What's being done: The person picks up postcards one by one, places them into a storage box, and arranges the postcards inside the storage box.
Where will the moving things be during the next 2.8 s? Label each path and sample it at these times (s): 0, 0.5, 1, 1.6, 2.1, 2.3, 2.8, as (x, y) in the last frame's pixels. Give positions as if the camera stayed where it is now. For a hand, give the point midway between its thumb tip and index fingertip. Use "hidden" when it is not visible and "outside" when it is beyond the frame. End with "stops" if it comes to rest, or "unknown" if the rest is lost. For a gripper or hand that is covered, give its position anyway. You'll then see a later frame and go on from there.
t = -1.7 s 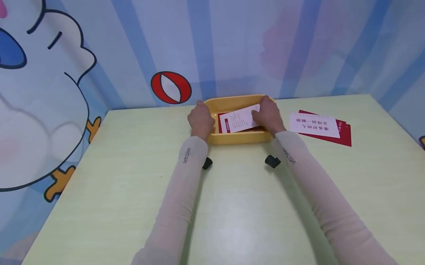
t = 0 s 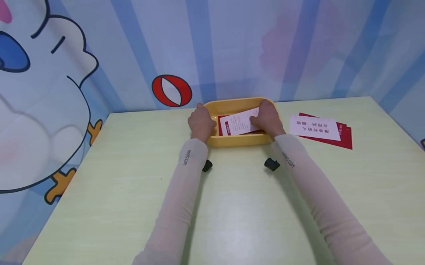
right hand: (253, 115) (252, 116) (252, 116) (251, 113) (252, 107) (252, 107) (262, 101)

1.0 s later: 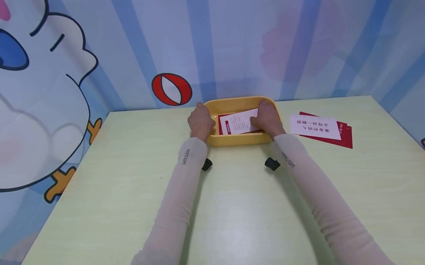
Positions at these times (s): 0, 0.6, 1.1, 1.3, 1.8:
right hand: (253, 115) (251, 112) (252, 106) (252, 106) (263, 100)

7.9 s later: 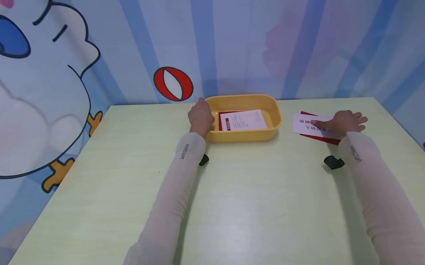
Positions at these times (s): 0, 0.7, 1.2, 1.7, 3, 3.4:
white postcard with large red characters: (317, 126) (319, 122) (322, 117) (319, 115) (306, 109) (299, 106)
right hand: (321, 121) (327, 117) (330, 115) (329, 113) (311, 111) (306, 107)

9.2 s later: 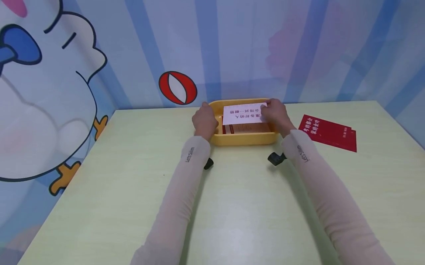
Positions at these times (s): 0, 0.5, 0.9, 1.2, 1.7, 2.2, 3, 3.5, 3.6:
white postcard with large red characters: (246, 114) (246, 116) (245, 120) (244, 121) (243, 122) stops
right hand: (260, 107) (259, 107) (259, 107) (257, 111) (256, 113) (255, 115) (256, 111) (260, 104) (262, 103)

